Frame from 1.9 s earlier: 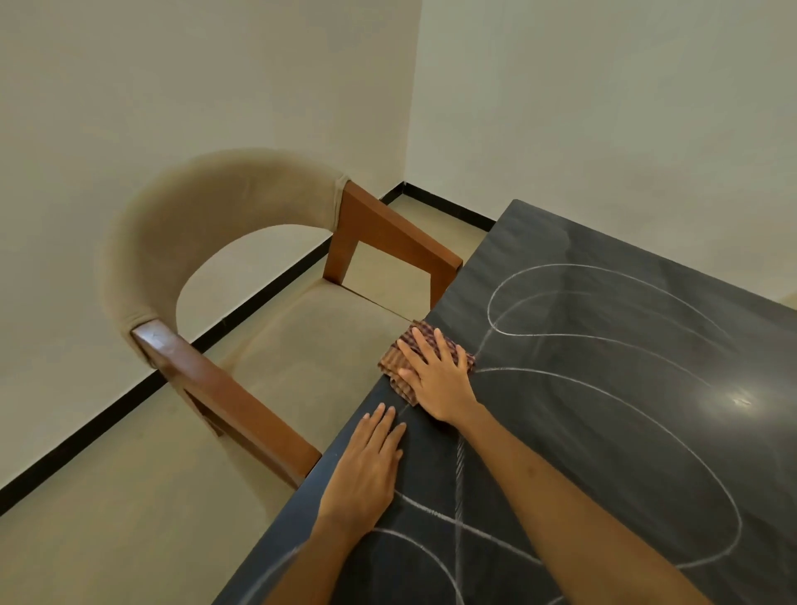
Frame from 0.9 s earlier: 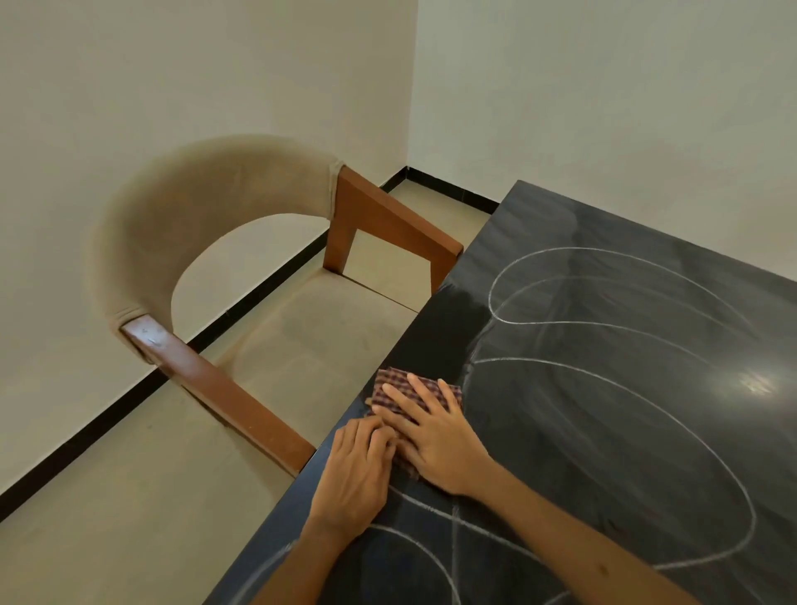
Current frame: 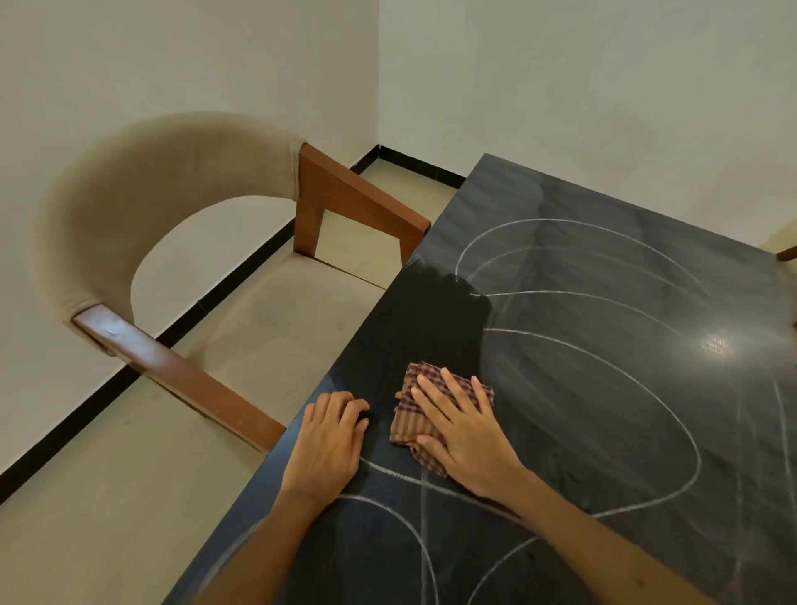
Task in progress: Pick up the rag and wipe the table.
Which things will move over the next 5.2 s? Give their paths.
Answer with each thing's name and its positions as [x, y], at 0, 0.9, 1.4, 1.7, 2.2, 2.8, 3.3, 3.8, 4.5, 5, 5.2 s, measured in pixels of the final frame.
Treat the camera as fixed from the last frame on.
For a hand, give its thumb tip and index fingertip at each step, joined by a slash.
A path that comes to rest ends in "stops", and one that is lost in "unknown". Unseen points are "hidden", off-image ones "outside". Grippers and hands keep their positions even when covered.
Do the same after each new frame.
red checkered rag: [436, 412] [484, 432] [527, 357] [536, 482] [580, 349] [608, 489] [643, 433] [679, 492] outside [772, 449] [775, 486]
left hand: [363, 418]/[362, 412] [368, 415]/[365, 409] [372, 419]/[366, 406] [389, 421]/[372, 409] [532, 489]/[524, 472] [540, 511]/[524, 491] [541, 514]/[527, 493] [543, 515]/[528, 491] [547, 520]/[527, 491] [544, 514]/[528, 488] [555, 518]/[531, 489]
right hand: [420, 437]/[416, 393] [467, 455]/[463, 408] [508, 365]/[514, 332] [514, 508]/[511, 455] [564, 351]/[568, 323] [591, 509]/[584, 456] [623, 442]/[627, 403] [659, 506]/[659, 459] outside/[712, 578] [748, 443]/[763, 415] [752, 482]/[770, 450]

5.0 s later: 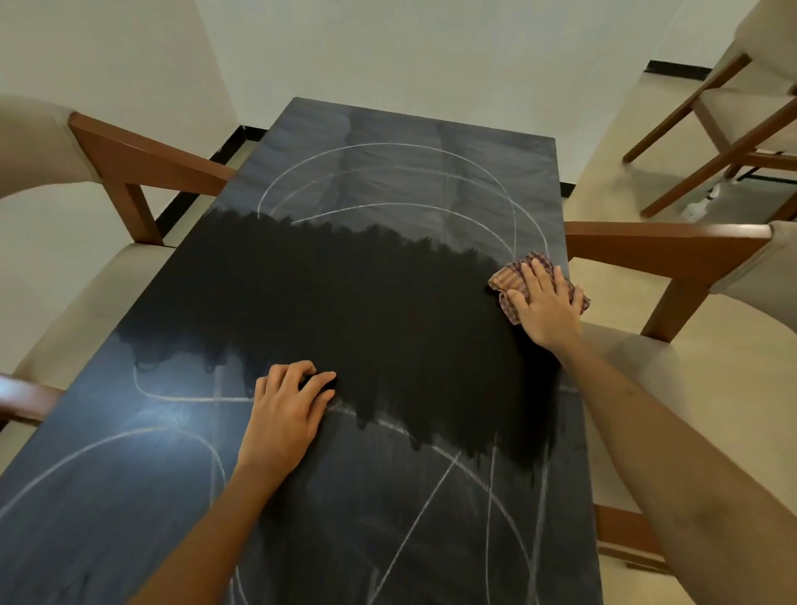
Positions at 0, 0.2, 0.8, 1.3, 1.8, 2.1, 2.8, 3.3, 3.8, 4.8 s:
red checkered rag: [534, 288] [532, 314] [537, 555] [527, 420] outside [452, 475] [359, 573] [368, 420] [291, 549] [215, 512]
left hand: [326, 388]/[325, 376] [329, 387]/[326, 375] [336, 444]/[329, 420] [355, 523]/[346, 488] [274, 582]/[275, 536] [236, 556]/[240, 515] [227, 555]/[234, 518] [221, 556]/[233, 520] [80, 601]/[99, 554] [12, 600]/[58, 572]
right hand: [514, 288]/[529, 264] [512, 316]/[528, 289] [506, 564]/[523, 512] [502, 426]/[516, 385] outside [431, 492]/[431, 436] outside/[327, 533] [339, 436]/[347, 388] [260, 583]/[258, 513] [182, 549]/[185, 482]

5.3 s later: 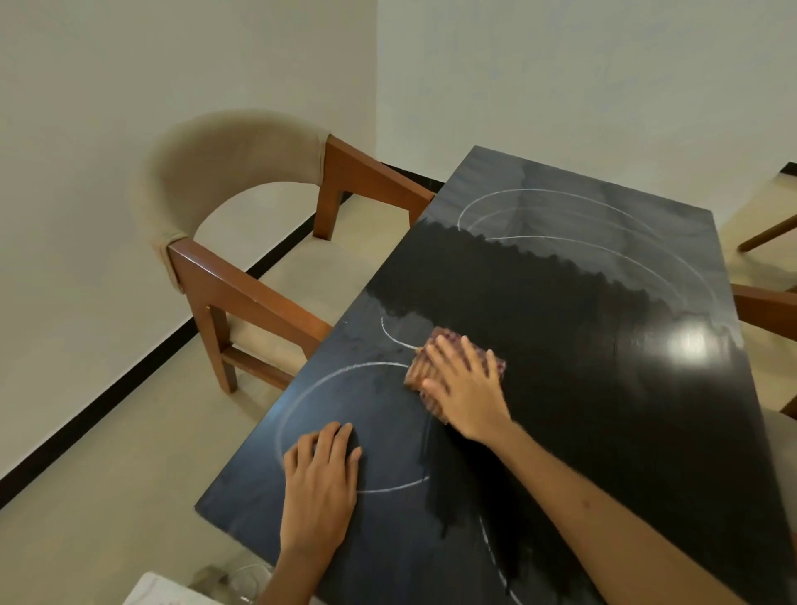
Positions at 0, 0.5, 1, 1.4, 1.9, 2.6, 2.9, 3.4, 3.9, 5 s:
red checkered rag: [450, 369] [415, 398] [393, 365] [362, 408] [371, 342] [378, 290] [337, 349] [262, 502] [374, 556] outside
left hand: [353, 446]/[345, 444] [293, 431]/[291, 431] [283, 432]/[285, 423] [282, 431]/[283, 423] [277, 432]/[283, 421] [272, 435]/[278, 417] [261, 431]/[265, 415] [172, 535]/[186, 509] [234, 540]/[234, 512] outside/[341, 576]
right hand: [428, 378]/[431, 344] [394, 412]/[394, 373] [372, 374]/[375, 340] [339, 428]/[336, 387] [348, 353]/[353, 321] [356, 292]/[366, 270] [308, 359]/[316, 328] [232, 533]/[238, 481] [340, 590]/[348, 530] outside

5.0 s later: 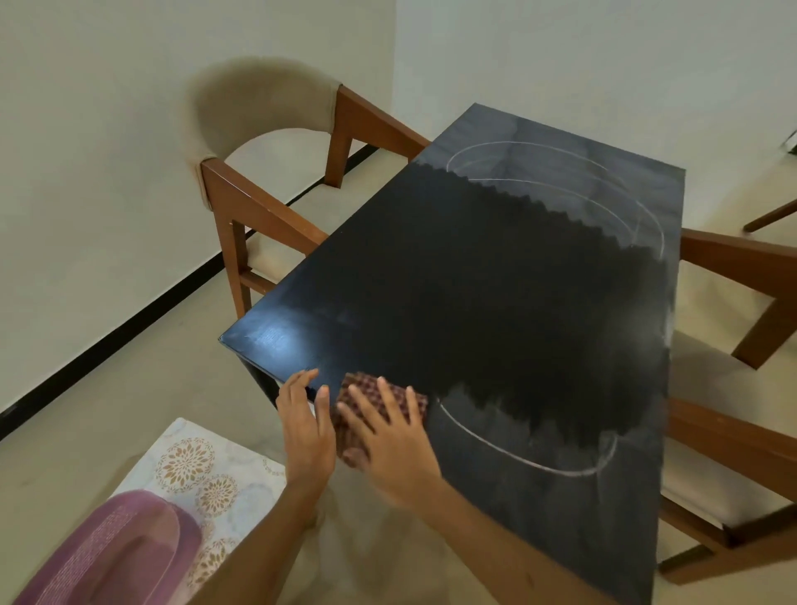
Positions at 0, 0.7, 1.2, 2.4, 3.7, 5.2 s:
red checkered rag: [377, 413] [541, 402] [533, 448] [612, 533] [660, 365] outside
left hand: [322, 387]/[317, 371] [387, 426]/[382, 407] [422, 444]/[415, 424] [436, 516]/[425, 477] [674, 390]/[660, 367] outside
right hand: [347, 454]/[346, 410] [513, 407]/[524, 373] [518, 466]/[514, 426] [579, 519]/[606, 488] [652, 367]/[643, 338] outside

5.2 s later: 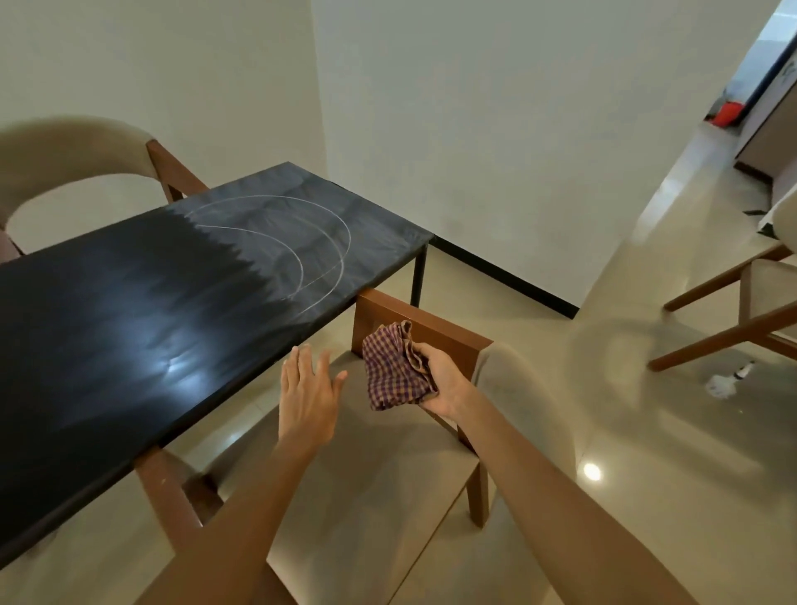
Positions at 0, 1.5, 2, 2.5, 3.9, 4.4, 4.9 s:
red checkered rag: [396, 365] [389, 216] [339, 175] [284, 175] [216, 216] [194, 221] [185, 207]
left hand: [343, 372]/[324, 350] [359, 238]/[345, 229] [320, 195]/[303, 200] [275, 204]/[260, 212] [242, 226]/[229, 230] [243, 228]/[231, 231] [244, 227]/[236, 225]
right hand: [411, 344]/[392, 353] [390, 205]/[382, 212] [334, 165]/[330, 174] [276, 164]/[275, 174] [229, 219]/[207, 221] [205, 224]/[182, 228] [188, 212]/[165, 212]

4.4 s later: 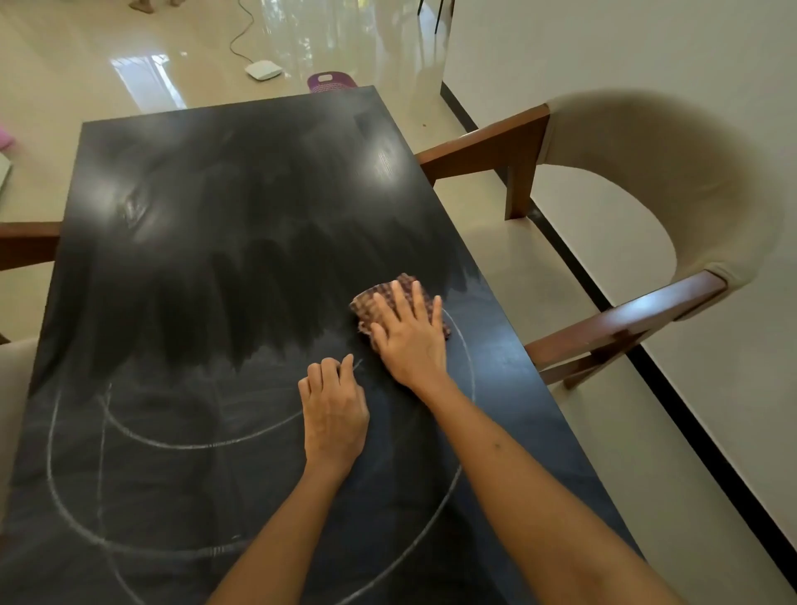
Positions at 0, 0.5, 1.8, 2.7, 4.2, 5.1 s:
red checkered rag: [397, 312] [448, 305] [447, 387] [451, 457] [581, 589] [349, 435]
left hand: [345, 384]/[341, 361] [345, 385]/[348, 370] [344, 393]/[350, 372] [344, 390]/[349, 372] [346, 385]/[352, 368] [141, 457]/[151, 448]
right hand: [376, 324]/[380, 293] [425, 306]/[434, 277] [423, 403]/[429, 363] [424, 475]/[431, 428] [537, 601]/[551, 546] [318, 449]/[331, 403]

